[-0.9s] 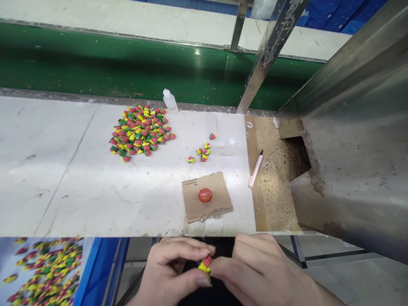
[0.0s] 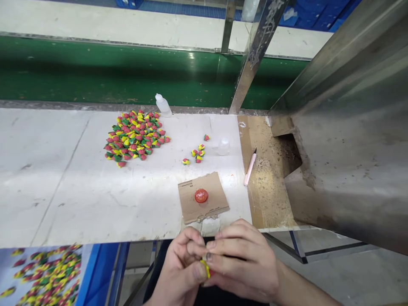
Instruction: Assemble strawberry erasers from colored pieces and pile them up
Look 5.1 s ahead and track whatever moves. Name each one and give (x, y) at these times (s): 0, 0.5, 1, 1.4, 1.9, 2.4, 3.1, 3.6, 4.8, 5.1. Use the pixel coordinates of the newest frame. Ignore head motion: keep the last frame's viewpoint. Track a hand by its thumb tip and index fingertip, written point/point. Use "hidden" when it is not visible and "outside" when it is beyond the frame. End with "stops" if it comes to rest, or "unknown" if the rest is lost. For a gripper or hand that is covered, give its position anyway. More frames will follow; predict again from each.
red, yellow and green strawberry eraser: (205, 268) (212, 280) (210, 285) (211, 283) (164, 224) (168, 205) (190, 158) stops
left hand: (205, 275)/(200, 251) outside/(219, 272) (217, 297)/(227, 271) (208, 291)/(219, 275) (163, 225)/(158, 214) (173, 205)/(174, 203) (187, 166)/(187, 163) (229, 281)/(238, 278) outside outside
right hand: (210, 288)/(209, 263) (221, 289)/(208, 300) (219, 294)/(192, 296) (218, 294)/(203, 299) (243, 259)/(242, 266) (243, 253)/(240, 257) (262, 262)/(255, 264) (231, 277)/(232, 271) outside outside

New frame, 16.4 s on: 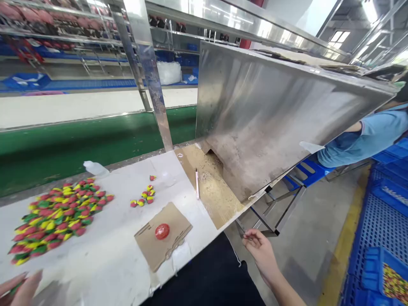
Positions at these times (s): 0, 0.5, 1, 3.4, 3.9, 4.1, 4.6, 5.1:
red, yellow and green strawberry eraser: hidden hidden (180, 265) outside outside outside (145, 286) (142, 278)
right hand: (238, 236)/(246, 237) (219, 268)/(233, 250) (205, 250)/(217, 246) outside unknown

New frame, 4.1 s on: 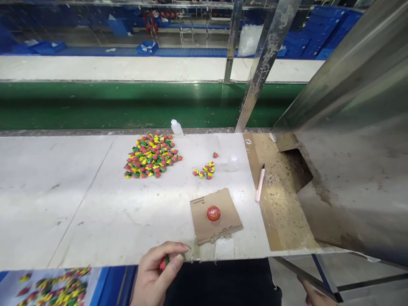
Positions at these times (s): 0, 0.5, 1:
red, yellow and green strawberry eraser: (164, 263) (209, 282) (211, 275)
left hand: (182, 250)/(181, 252) (234, 286)/(243, 276) (237, 289)/(249, 282)

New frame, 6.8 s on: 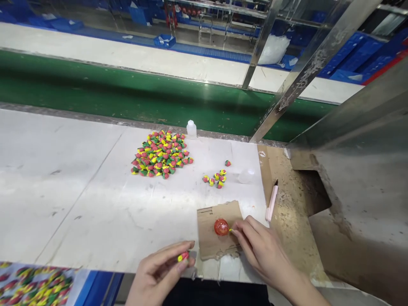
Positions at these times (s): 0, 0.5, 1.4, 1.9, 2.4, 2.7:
red, yellow and green strawberry eraser: (183, 257) (195, 257) (217, 257) (215, 265) (230, 305) (234, 304)
small yellow eraser piece: (231, 230) (230, 231) (230, 230) (243, 250) (232, 301) (236, 299)
left hand: (186, 258)/(188, 246) (208, 260)/(203, 253) (224, 257)/(228, 255) (225, 271)/(222, 260) outside/(225, 292) outside/(229, 291)
right hand: (238, 229)/(234, 233) (234, 231)/(230, 231) (235, 231)/(231, 232) (250, 247)/(245, 256) (245, 295)/(235, 305) (249, 298)/outside

